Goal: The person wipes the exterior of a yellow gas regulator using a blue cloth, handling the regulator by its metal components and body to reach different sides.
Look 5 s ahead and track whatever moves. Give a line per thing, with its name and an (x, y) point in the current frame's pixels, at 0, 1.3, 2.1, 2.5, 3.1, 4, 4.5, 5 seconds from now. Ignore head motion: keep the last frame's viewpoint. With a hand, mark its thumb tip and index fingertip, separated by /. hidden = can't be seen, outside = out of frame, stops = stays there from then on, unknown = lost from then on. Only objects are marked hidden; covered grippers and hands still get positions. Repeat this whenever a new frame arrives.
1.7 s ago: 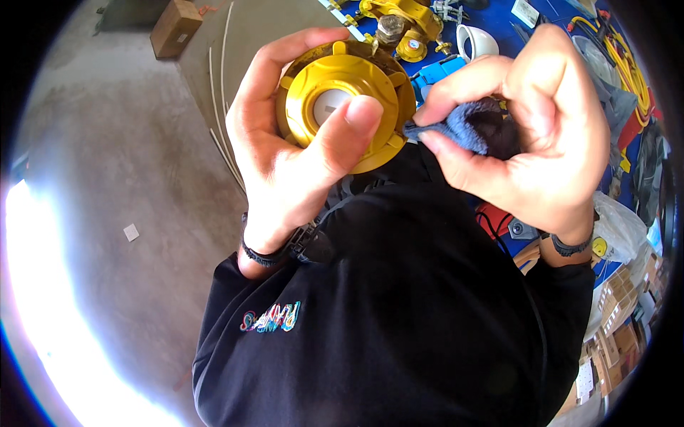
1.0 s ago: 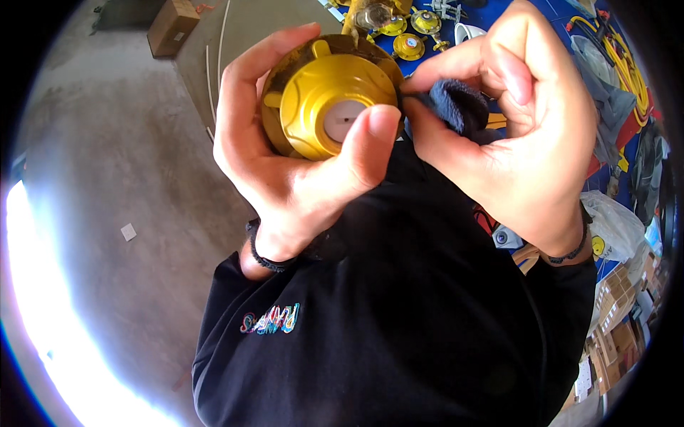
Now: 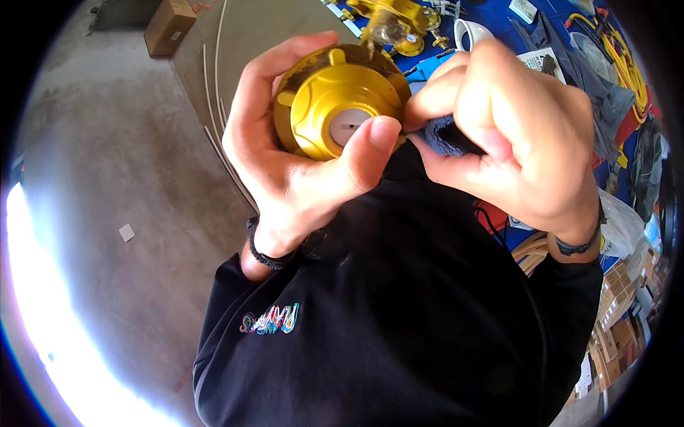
yellow gas regulator: (341, 98) (347, 88) (323, 85) (276, 48) (173, 28) (203, 2) (188, 15) (196, 20)
blue cloth: (449, 137) (438, 110) (434, 109) (419, 98) (250, 46) (255, 27) (230, 51) (256, 75)
left hand: (396, 130)/(318, 39) (295, 68)/(363, 59) (279, 67)/(336, 57) (236, 37)/(292, 24) (140, 25)/outside (197, 23)/outside (202, 45)/outside (233, 64)/(162, 21)
right hand: (436, 124)/(500, 132) (457, 76)/(463, 59) (466, 88)/(475, 90) (452, 59)/(455, 52) (261, 8)/outside (266, 7)/outside (233, 23)/outside outside

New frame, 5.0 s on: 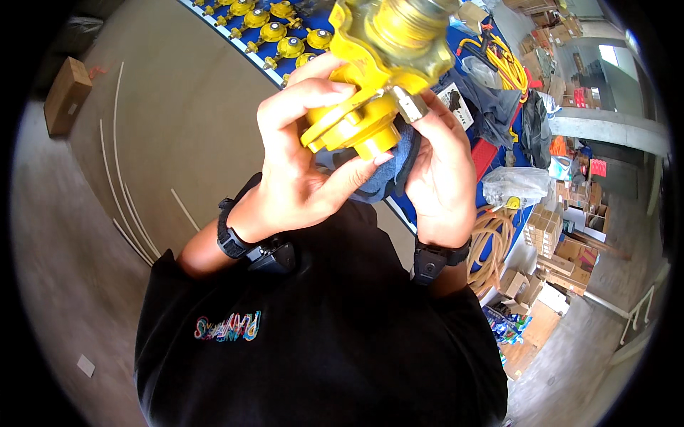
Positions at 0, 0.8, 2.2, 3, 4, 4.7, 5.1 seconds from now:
yellow gas regulator: (361, 101) (349, 71) (324, 50) (366, 151) (364, 110) (406, 134) (414, 144)
blue cloth: (387, 169) (396, 132) (387, 90) hidden (373, 148) (372, 146) (412, 149)
left hand: (379, 158)/(324, 80) (368, 103)/(341, 35) (344, 79)/(300, 21) (353, 166)/(351, 162) (364, 114)/(351, 93) (410, 141)/(396, 116) (418, 151)/(408, 127)
right hand: (411, 101)/(418, 84) (401, 115)/(427, 127) (387, 83)/(414, 78) (395, 112)/(409, 85) (423, 133)/(422, 129) (400, 142)/(403, 136) (442, 145)/(449, 142)

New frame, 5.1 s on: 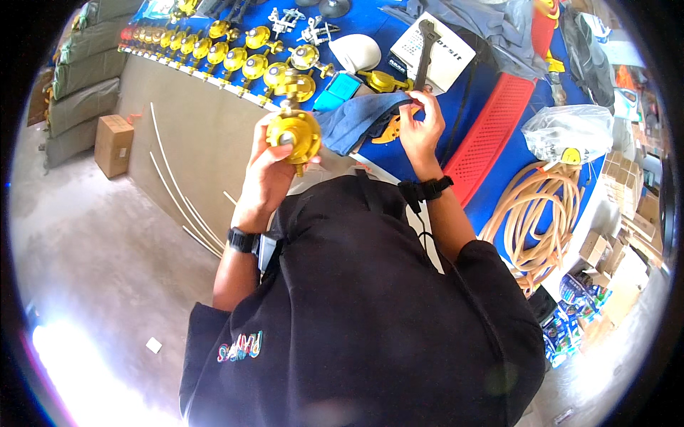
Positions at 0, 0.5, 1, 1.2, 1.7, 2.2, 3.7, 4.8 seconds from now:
yellow gas regulator: (294, 132) (331, 118) (263, 119) (241, 110) (196, 110) (190, 98) (157, 117) (181, 128)
blue cloth: (358, 120) (377, 115) (337, 125) (340, 126) (328, 126) (284, 123) (248, 124) (281, 126)
left hand: (287, 143)/(290, 112) (323, 124)/(332, 98) (255, 126)/(266, 100) (230, 120)/(242, 92) (185, 118)/(200, 95) (178, 107)/(194, 80) (146, 130)/(158, 89) (171, 141)/(183, 105)
right hand: (405, 101)/(412, 94) (406, 123)/(412, 115) (376, 127)/(380, 115) (399, 122)/(402, 111) (378, 105)/(384, 98) (314, 88)/(305, 94) (275, 105)/(278, 98) (322, 138)/(329, 134)

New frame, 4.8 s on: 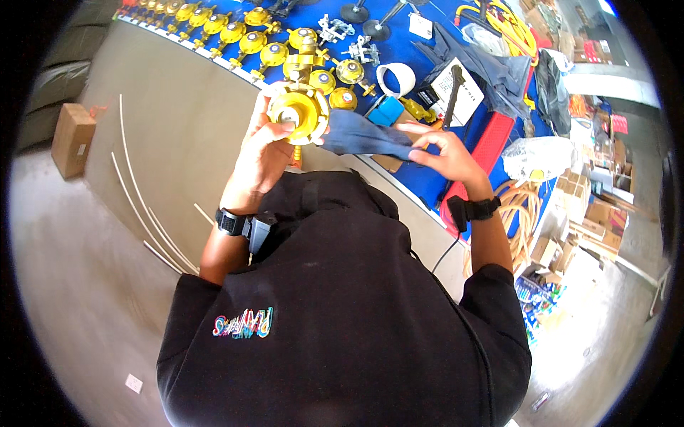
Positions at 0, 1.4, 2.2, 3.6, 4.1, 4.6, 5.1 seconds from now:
yellow gas regulator: (298, 110) (520, 194) (539, 231) (537, 218) (516, 280) (506, 187) (475, 250)
blue cloth: (366, 137) (529, 227) (530, 230) (523, 215) (520, 244) (530, 202) (503, 230)
left hand: (289, 121)/(295, 84) (526, 221)/(517, 154) (533, 254)/(542, 212) (528, 241)/(542, 201) (504, 283)/(534, 262) (507, 216)/(499, 161) (472, 251)/(492, 212)
right hand: (414, 155)/(415, 152) (521, 215)/(534, 213) (524, 226)/(537, 217) (512, 215)/(533, 219) (518, 242)/(523, 213) (504, 214)/(518, 221) (495, 219)/(507, 194)

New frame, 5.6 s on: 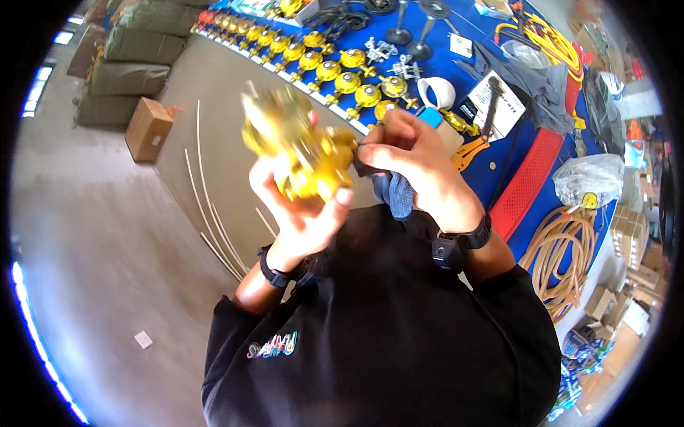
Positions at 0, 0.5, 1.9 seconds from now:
yellow gas regulator: (305, 158) (232, 152) (370, 108)
blue cloth: (393, 188) (288, 174) (422, 131)
left hand: (349, 194)/(290, 140) (203, 163)/(240, 126) (357, 108)/(362, 89)
right hand: (366, 152)/(406, 145) (289, 145)/(324, 127) (414, 134)/(418, 120)

